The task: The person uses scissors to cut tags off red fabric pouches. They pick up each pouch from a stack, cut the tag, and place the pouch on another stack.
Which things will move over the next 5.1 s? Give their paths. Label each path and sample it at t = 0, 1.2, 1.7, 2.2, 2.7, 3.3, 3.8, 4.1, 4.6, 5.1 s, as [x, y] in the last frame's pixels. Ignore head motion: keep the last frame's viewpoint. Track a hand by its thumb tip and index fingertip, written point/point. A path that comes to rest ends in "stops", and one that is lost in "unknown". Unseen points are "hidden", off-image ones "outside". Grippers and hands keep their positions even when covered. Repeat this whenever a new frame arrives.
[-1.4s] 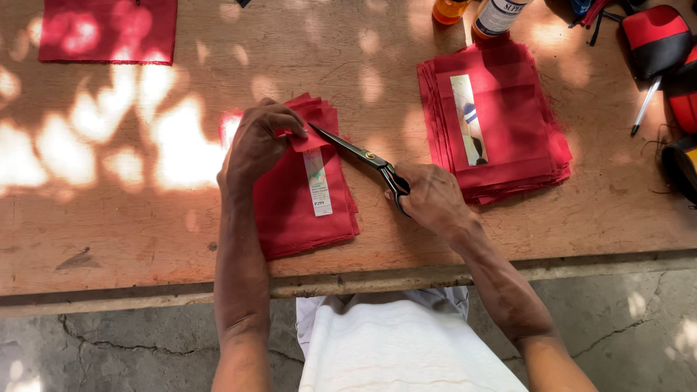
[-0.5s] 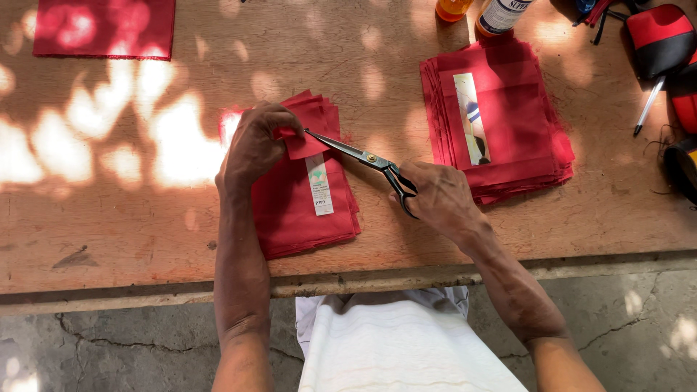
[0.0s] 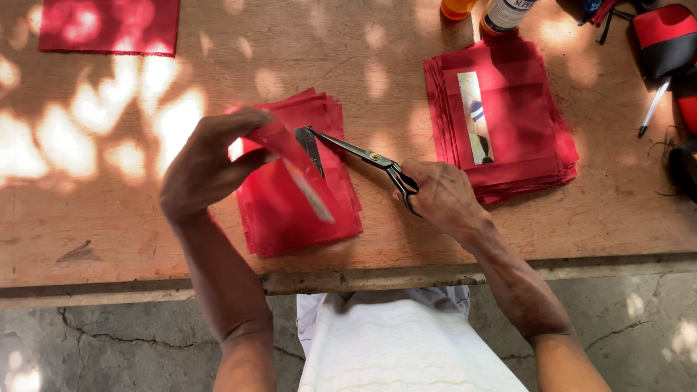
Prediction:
black tailor's scissors: [374, 157] [448, 89] [478, 80] [417, 183] [422, 176] [421, 169] [422, 167] [423, 171] [405, 179] [404, 180]
red fabric piece with white printed tag: [292, 166] [384, 191] [374, 171] [348, 128] [345, 127] [340, 127] [341, 127] [342, 126] [353, 99] [354, 92]
left hand: [277, 162]/[271, 123] [379, 131]/[388, 124] [378, 134]/[384, 111] [348, 105]/[353, 78] [354, 101]/[363, 82] [350, 105]/[363, 82] [351, 105]/[364, 82] [348, 105]/[361, 82] [353, 97]/[345, 60] [356, 91]/[345, 55]
right hand: [392, 190]/[408, 187] [417, 159]/[431, 147] [436, 146]/[453, 140] [436, 243]/[444, 228] [441, 232]/[457, 218] [442, 223]/[455, 212] [442, 220]/[455, 210] [442, 224]/[459, 217] [420, 238]/[417, 230] [420, 235]/[419, 230]

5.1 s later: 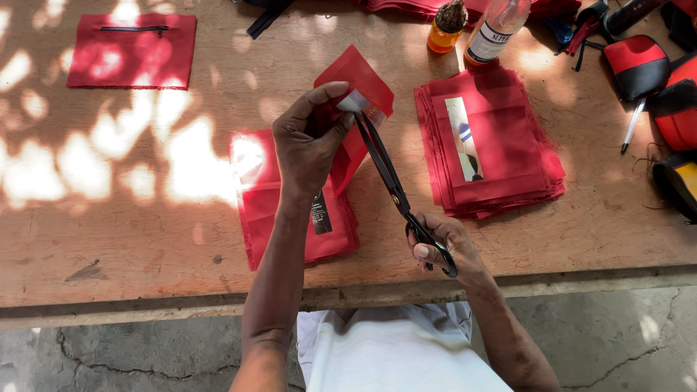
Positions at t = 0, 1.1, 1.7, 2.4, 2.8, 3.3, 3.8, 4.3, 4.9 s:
black tailor's scissors: [399, 197] [388, 190] [387, 190] [414, 177] [476, 128] [428, 150] [515, 127] [413, 195] [411, 197]
red fabric piece with white printed tag: [351, 118] [348, 117] [349, 115] [335, 129] [380, 173] [381, 225] [387, 158] [362, 130] [363, 123]
left hand: [352, 116]/[342, 86] [349, 111]/[336, 83] [350, 112]/[337, 84] [326, 121]/[304, 81] [333, 139]/[322, 104] [378, 214]/[382, 173] [363, 144]/[367, 116] [343, 119]/[337, 91] [344, 122]/[335, 93]
right hand: [415, 249]/[415, 245] [392, 239]/[402, 234] [394, 239]/[402, 234] [419, 257]/[400, 212] [427, 204]/[434, 169] [422, 233]/[417, 189] [464, 202]/[488, 181] [441, 259]/[429, 236] [435, 256]/[433, 237]

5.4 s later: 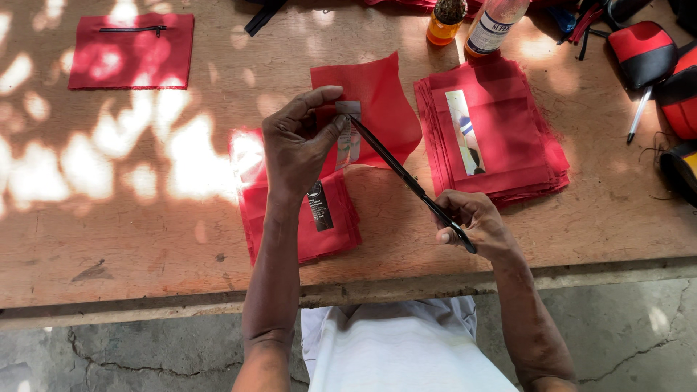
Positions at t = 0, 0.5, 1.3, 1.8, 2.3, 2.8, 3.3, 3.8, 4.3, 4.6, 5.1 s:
black tailor's scissors: [415, 187] [415, 184] [413, 179] [417, 179] [417, 179] [393, 196] [386, 187] [382, 187] [377, 189] [379, 198] [375, 219]
red fabric piece with white printed tag: [363, 117] [361, 117] [355, 117] [357, 118] [357, 123] [344, 95] [339, 89] [341, 90] [340, 88] [345, 93] [528, 114]
left hand: [343, 120]/[338, 91] [345, 117]/[339, 86] [344, 117]/[339, 81] [344, 117]/[339, 80] [344, 119]/[341, 86] [342, 112]/[330, 83] [347, 112]/[328, 81] [345, 111]/[326, 82] [343, 112]/[326, 82] [324, 110]/[322, 83] [510, 96]/[497, 42]
right hand: [440, 242]/[443, 224] [439, 241]/[441, 222] [441, 238]/[444, 219] [441, 238]/[446, 217] [437, 237]/[452, 222] [424, 252]/[406, 239] [398, 246]/[401, 231] [390, 240]/[394, 229] [384, 243]/[387, 232] [397, 256]/[390, 244] [416, 307]/[394, 265]

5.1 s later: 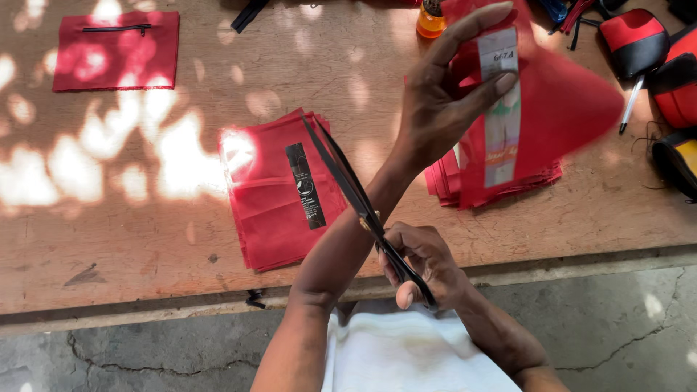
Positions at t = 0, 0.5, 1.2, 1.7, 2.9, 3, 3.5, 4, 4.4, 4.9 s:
black tailor's scissors: [368, 216] [400, 180] [384, 175] [371, 176] [368, 179] [367, 181] [408, 156] [418, 181] stops
red fabric piece with white printed tag: [523, 107] [499, 122] [491, 125] stops
red fabric piece with black tag: [283, 193] [283, 193] [288, 188] [278, 190] [273, 194] [270, 205] [299, 156] [316, 138] [316, 132] [308, 134]
left hand: [504, 89]/[491, 32] [468, 106]/[469, 62] [298, 126]/[296, 114] [293, 132]/[291, 117] [266, 151]/[286, 144] [250, 174]/[268, 161] [318, 132]/[322, 109] [339, 113]/[350, 83] stops
right hand: [409, 305]/[388, 262] [423, 256]/[412, 229] [393, 218]/[417, 209] [378, 212]/[398, 204] [374, 220]/[400, 202] [375, 222]/[403, 207] [408, 201]/[418, 196] [441, 237]/[446, 219] [443, 235]/[449, 217] [445, 232]/[451, 214]

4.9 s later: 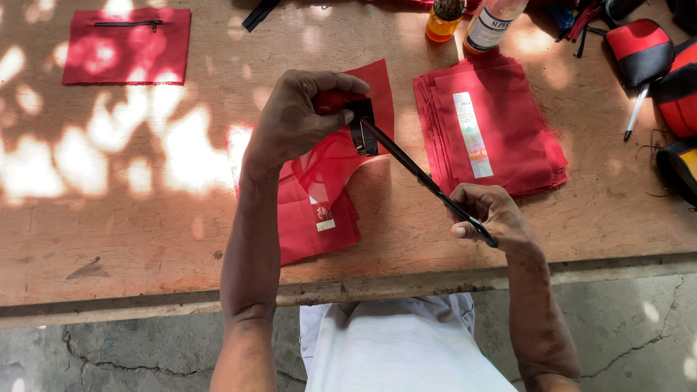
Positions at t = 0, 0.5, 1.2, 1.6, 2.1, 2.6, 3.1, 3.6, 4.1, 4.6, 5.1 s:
black tailor's scissors: [428, 183] [427, 181] [426, 183] [411, 193] [409, 191] [407, 188] [402, 184] [402, 181] [401, 181] [405, 198] [450, 115]
red fabric piece with black tag: [342, 133] [340, 134] [339, 134] [346, 113] [350, 110] [351, 110] [349, 113] [349, 113] [349, 113] [335, 100] [351, 141]
left hand: [350, 115]/[363, 90] [352, 114]/[365, 89] [349, 114]/[366, 89] [354, 115]/[347, 73] [361, 113]/[347, 73] [362, 110]/[346, 73] [359, 107]/[343, 72] [359, 105]/[343, 69] [359, 107]/[343, 69] [340, 96]/[311, 46] [321, 133]/[304, 81]
right hand: [452, 236]/[458, 217] [451, 234]/[458, 217] [444, 236]/[459, 221] [444, 258]/[429, 235] [441, 250]/[426, 235] [441, 244]/[422, 231] [422, 239]/[419, 225] [417, 237]/[419, 224] [414, 237]/[419, 225] [451, 263]/[408, 241] [412, 193]/[408, 157]

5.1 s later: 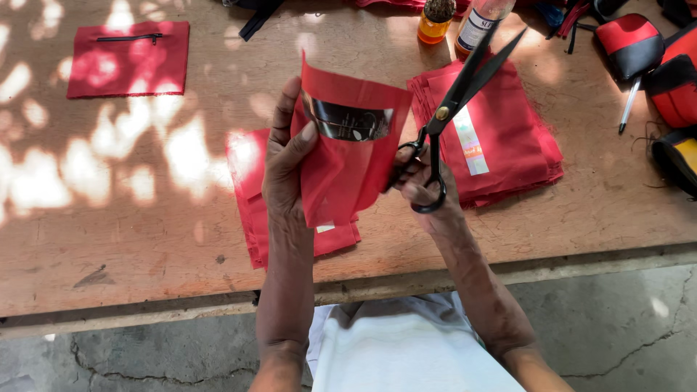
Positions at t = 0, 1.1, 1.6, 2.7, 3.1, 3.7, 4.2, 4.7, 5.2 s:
black tailor's scissors: [441, 114] [451, 126] [473, 102] [412, 190] [417, 186] [419, 182] [419, 181] [418, 186] [395, 195]
red fabric piece with black tag: [346, 142] [436, 233] [402, 187] [356, 112] [357, 118] [360, 117] [359, 116] [357, 117] [352, 102]
left hand: [317, 133]/[300, 84] [406, 205]/[399, 158] [379, 154]/[370, 151] [343, 119]/[339, 90] [345, 120]/[342, 91] [346, 123]/[344, 90] [344, 124]/[344, 90] [342, 124]/[346, 95] [353, 119]/[336, 85]
right hand: [407, 190]/[403, 156] [451, 217]/[435, 164] [453, 170]/[466, 155] [427, 240]/[440, 228] [431, 233]/[443, 222] [433, 228]/[446, 217] [432, 229]/[448, 218] [431, 233]/[451, 223] [410, 244]/[409, 241]

